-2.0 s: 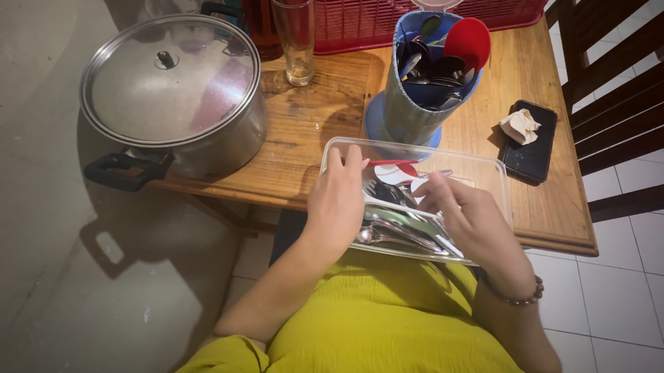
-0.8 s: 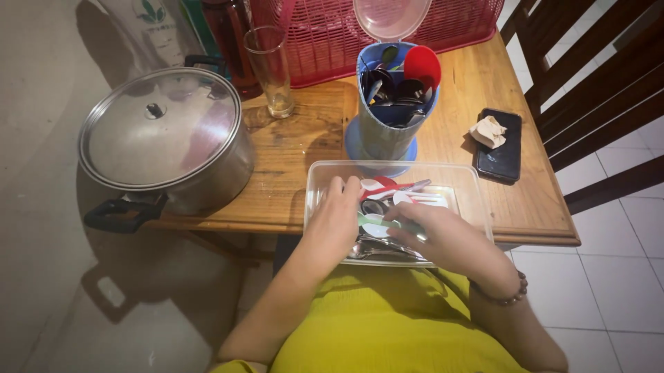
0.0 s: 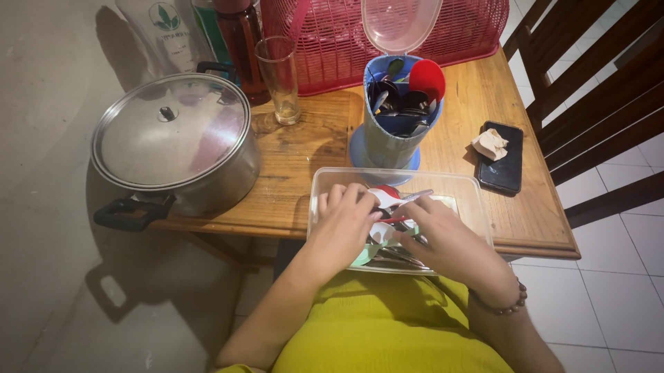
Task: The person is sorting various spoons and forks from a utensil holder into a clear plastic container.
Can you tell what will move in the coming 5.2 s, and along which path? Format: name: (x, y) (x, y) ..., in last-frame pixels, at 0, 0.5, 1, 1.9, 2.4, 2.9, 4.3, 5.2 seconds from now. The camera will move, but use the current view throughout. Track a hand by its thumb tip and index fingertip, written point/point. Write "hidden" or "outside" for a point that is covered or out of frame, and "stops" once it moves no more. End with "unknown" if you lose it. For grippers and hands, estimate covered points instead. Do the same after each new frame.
bunch of metal spoons and forks: (414, 103) (414, 103) (414, 103) (412, 113) (405, 104) (396, 100) (391, 90) (419, 3)
left hand: (377, 215)/(375, 209) (388, 111)/(386, 106) (406, 92)/(399, 83) (408, 102)/(398, 69) (394, 91)/(394, 87) (391, 89)/(398, 85) (387, 140)/(389, 44) (425, 90)/(424, 46)
right hand: (398, 240)/(394, 220) (440, 120)/(433, 104) (397, 64)/(400, 64) (404, 103)/(399, 81) (425, 116)/(419, 84) (416, 98)/(416, 95) (399, 122)/(387, 98) (429, 58)/(410, 37)

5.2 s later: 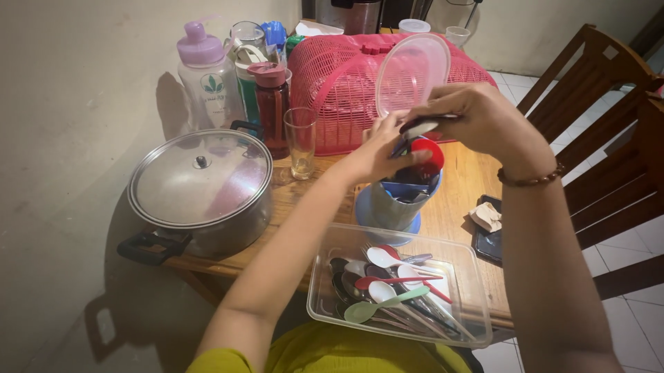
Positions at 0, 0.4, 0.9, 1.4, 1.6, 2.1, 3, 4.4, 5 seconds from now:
bunch of metal spoons and forks: (417, 130) (412, 118) (364, 211) (366, 253) (371, 262) (373, 270) (377, 271) (380, 274) (379, 290)
left hand: (422, 159)/(422, 124) (420, 130)/(423, 140) (384, 214)/(395, 238) (368, 259)/(360, 226) (368, 266)/(355, 239) (365, 268)/(353, 240) (365, 260)/(359, 234) (378, 278)/(369, 259) (391, 180)/(384, 169)
right hand: (427, 134)/(411, 117) (418, 117)/(407, 103) (389, 278)/(382, 219) (402, 298)/(413, 281) (388, 303)/(405, 284) (412, 272)/(413, 278) (396, 286)/(399, 282) (391, 301)/(387, 290) (435, 201)/(445, 176)

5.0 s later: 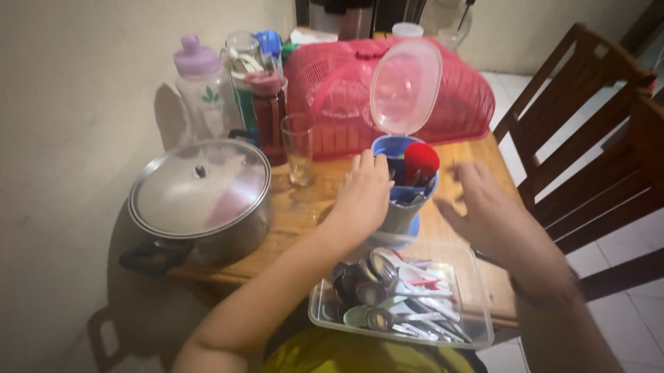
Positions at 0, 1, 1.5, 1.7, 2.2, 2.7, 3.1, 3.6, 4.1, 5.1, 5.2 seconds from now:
red plastic ladle: (421, 162) (406, 136) (363, 171) (359, 241) (368, 259) (367, 254) (373, 259) (366, 251) (361, 255) (365, 288) (365, 288)
left hand: (389, 182)/(382, 172) (391, 140)/(400, 126) (347, 175)/(341, 158) (336, 234)/(339, 233) (347, 260)/(343, 241) (387, 311)/(387, 291) (369, 313)/(367, 293) (372, 299)/(373, 273) (377, 302)/(380, 280) (394, 170)/(399, 156) (394, 163)/(395, 152)
right hand: (433, 202)/(443, 177) (408, 139)/(411, 120) (416, 190)/(424, 191) (417, 270)/(407, 256) (404, 285)/(410, 263) (392, 308)/(390, 262) (385, 308)/(397, 276) (383, 313)/(382, 278) (386, 310)/(389, 279) (420, 157)/(414, 145) (406, 160)/(399, 147)

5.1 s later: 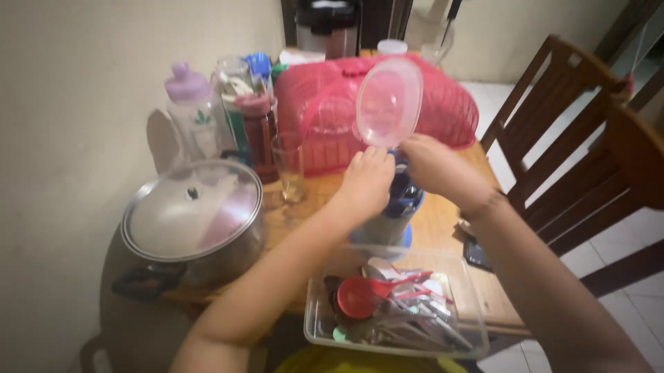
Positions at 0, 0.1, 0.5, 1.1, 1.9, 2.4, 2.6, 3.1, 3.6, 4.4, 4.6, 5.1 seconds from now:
bunch of colorful plastic spoons: hidden hidden hidden hidden (391, 160) (398, 138) (391, 120) (342, 113) (336, 116) (375, 250) (375, 268) (382, 286)
left hand: (382, 181)/(386, 168) (383, 174)/(384, 164) (384, 184)/(380, 175) (382, 186)/(380, 173) (393, 182)/(380, 150) (411, 150)/(405, 153) (393, 138)/(397, 147) (355, 118)/(362, 127) (350, 117)/(364, 131) (396, 261)/(407, 267) (379, 264)/(363, 239) (370, 280)/(364, 279)
right hand: (406, 168)/(401, 157) (394, 171)/(388, 159) (385, 174)/(378, 163) (379, 186)/(370, 175) (392, 182)/(382, 171) (404, 145)/(393, 131) (418, 151)/(413, 114) (366, 165)/(364, 163) (368, 168)/(362, 164) (390, 296)/(390, 297) (402, 302)/(397, 310) (409, 303)/(401, 288)

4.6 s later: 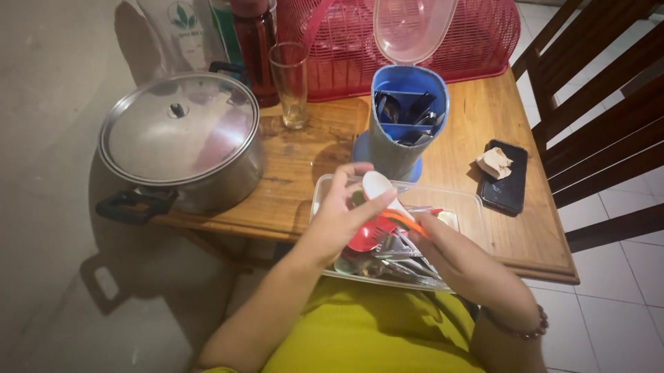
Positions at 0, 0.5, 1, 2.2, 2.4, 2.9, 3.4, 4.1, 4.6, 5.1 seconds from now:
bunch of colorful plastic spoons: (385, 201) (390, 220) (395, 216) (397, 213) (401, 214) (401, 209) (401, 209) (401, 214) (406, 225) (406, 225)
left hand: (392, 196)/(374, 169) (378, 214)/(372, 213) (375, 222)/(366, 220) (365, 220)/(368, 213) (367, 220)/(367, 214) (354, 228)/(356, 204) (351, 215)/(354, 193) (384, 229)/(385, 206) (400, 152)/(406, 135) (399, 137)/(409, 124)
right hand: (411, 237)/(405, 245) (417, 239)/(409, 223) (430, 227)/(431, 205) (403, 255)/(402, 241) (407, 255)/(408, 249) (417, 235)/(419, 231) (415, 235)/(414, 227) (414, 246)/(416, 224) (442, 137)/(428, 107) (423, 128)/(411, 119)

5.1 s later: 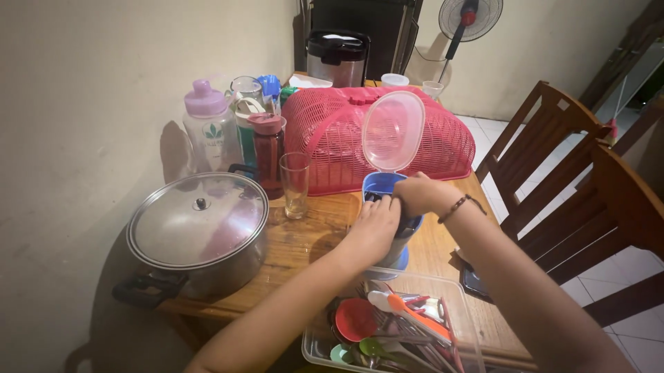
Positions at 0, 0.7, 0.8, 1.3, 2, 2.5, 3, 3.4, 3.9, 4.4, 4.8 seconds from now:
bunch of metal spoons: hidden (411, 185) (411, 182) (355, 160) (349, 160) (339, 251) (326, 267) (333, 279) (318, 284) (337, 282) (337, 272)
can opener with dark handle: hidden (416, 177) (416, 175) (371, 146) (369, 153) (371, 234) (349, 258) (352, 270) (343, 281) (360, 277) (373, 272)
metal fork: hidden hidden hidden hidden hidden (409, 244) (392, 267) (381, 283) (372, 282) hidden hidden
left hand: (387, 224)/(394, 213) (425, 192)/(422, 183) (425, 190)/(423, 181) (377, 152)/(391, 162) (377, 155)/(385, 183) (398, 255)/(403, 264) (370, 262)/(384, 285) (368, 264)/(391, 268) (347, 271)/(364, 272) (364, 274)/(367, 260) (361, 266)/(379, 261)
right hand: (407, 215)/(397, 207) (429, 173)/(411, 173) (422, 169)/(405, 166) (410, 197)/(411, 185) (410, 178)/(407, 174) (425, 267)/(458, 226) (387, 305)/(369, 279) (381, 294)/(362, 298) (405, 308)/(402, 306) (391, 302)/(379, 295) (402, 304)/(396, 304)

